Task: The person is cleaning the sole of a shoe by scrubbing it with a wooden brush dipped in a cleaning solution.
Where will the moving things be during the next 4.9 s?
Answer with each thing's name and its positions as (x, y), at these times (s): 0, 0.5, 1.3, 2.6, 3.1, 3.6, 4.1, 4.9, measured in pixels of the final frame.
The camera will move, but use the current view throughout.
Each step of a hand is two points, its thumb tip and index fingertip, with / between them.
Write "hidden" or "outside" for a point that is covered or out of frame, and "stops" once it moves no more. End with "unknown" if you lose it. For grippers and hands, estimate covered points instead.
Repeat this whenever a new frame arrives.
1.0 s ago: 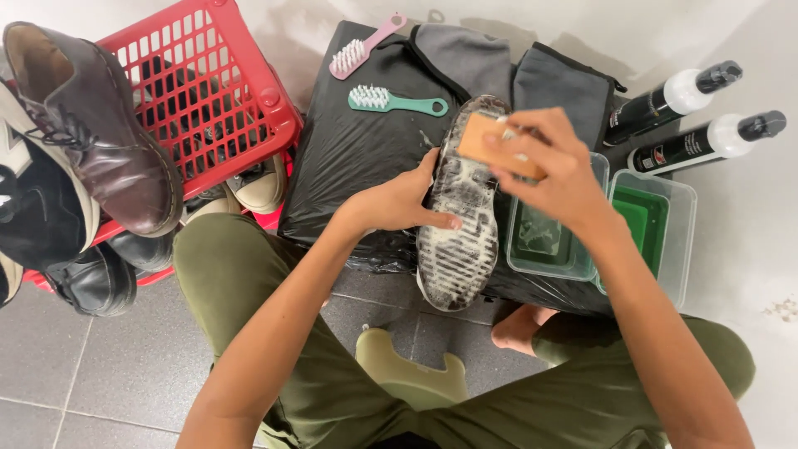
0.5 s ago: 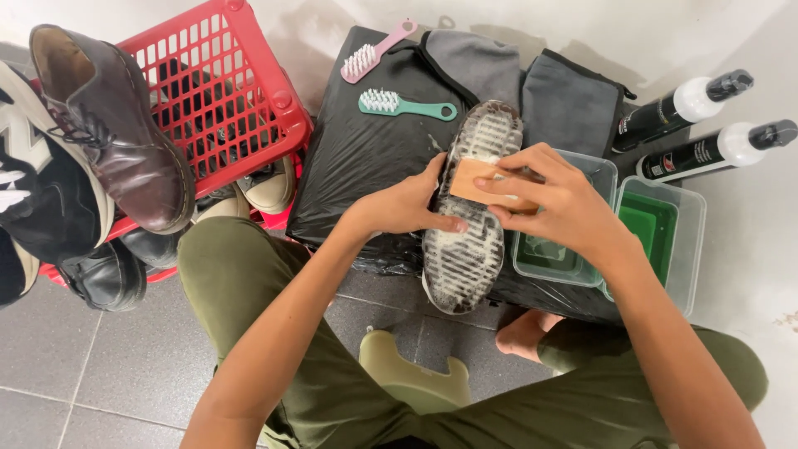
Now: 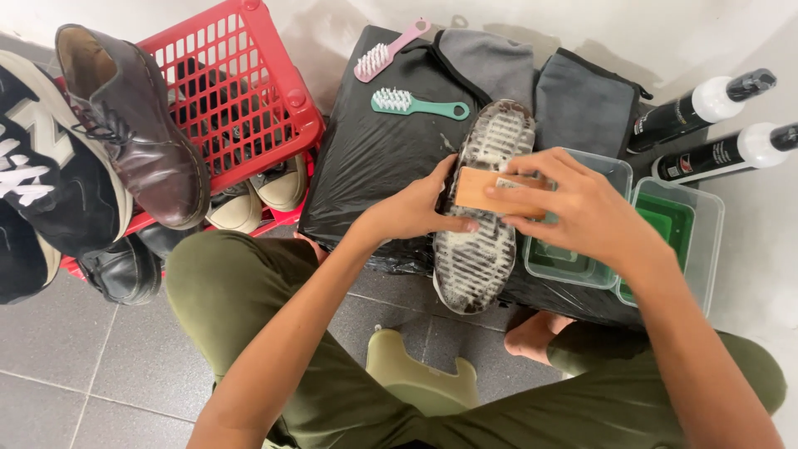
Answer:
wooden scrub brush: (500, 193) (483, 195) (477, 197) (502, 210) (526, 153) (535, 135) (537, 112) (515, 129)
left hand: (483, 232)/(454, 159) (473, 224)/(461, 163) (479, 231)/(455, 166) (464, 241)/(449, 167) (471, 245)/(449, 178) (482, 232)/(450, 172) stops
right hand: (509, 212)/(501, 197) (505, 219)/(479, 193) (482, 216)/(473, 196) (505, 233)/(495, 213) (524, 174)/(518, 146) (533, 151)/(524, 133) (533, 129)/(523, 105) (515, 152)/(504, 127)

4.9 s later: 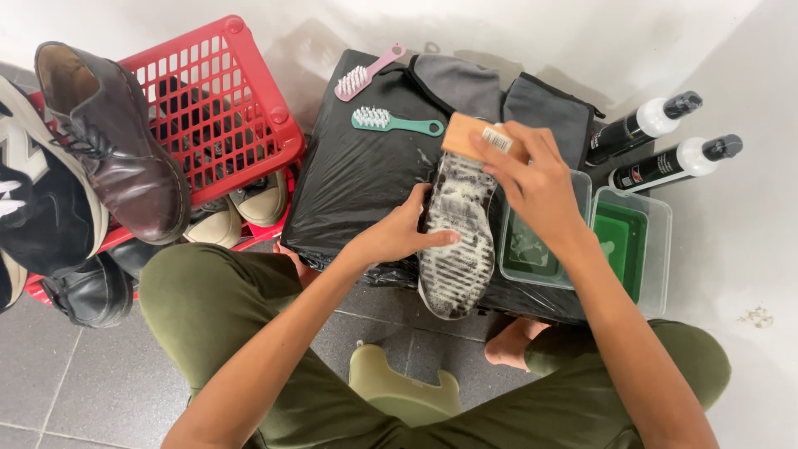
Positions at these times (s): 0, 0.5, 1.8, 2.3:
wooden scrub brush: (486, 142) (487, 145) (471, 207) (476, 211)
left hand: (462, 235)/(431, 184) (460, 236)/(431, 184) (453, 258)/(428, 189) (454, 256)/(432, 186)
right hand: (487, 162)/(476, 140) (490, 167)/(477, 145) (480, 225)/(457, 201) (482, 229)/(461, 207)

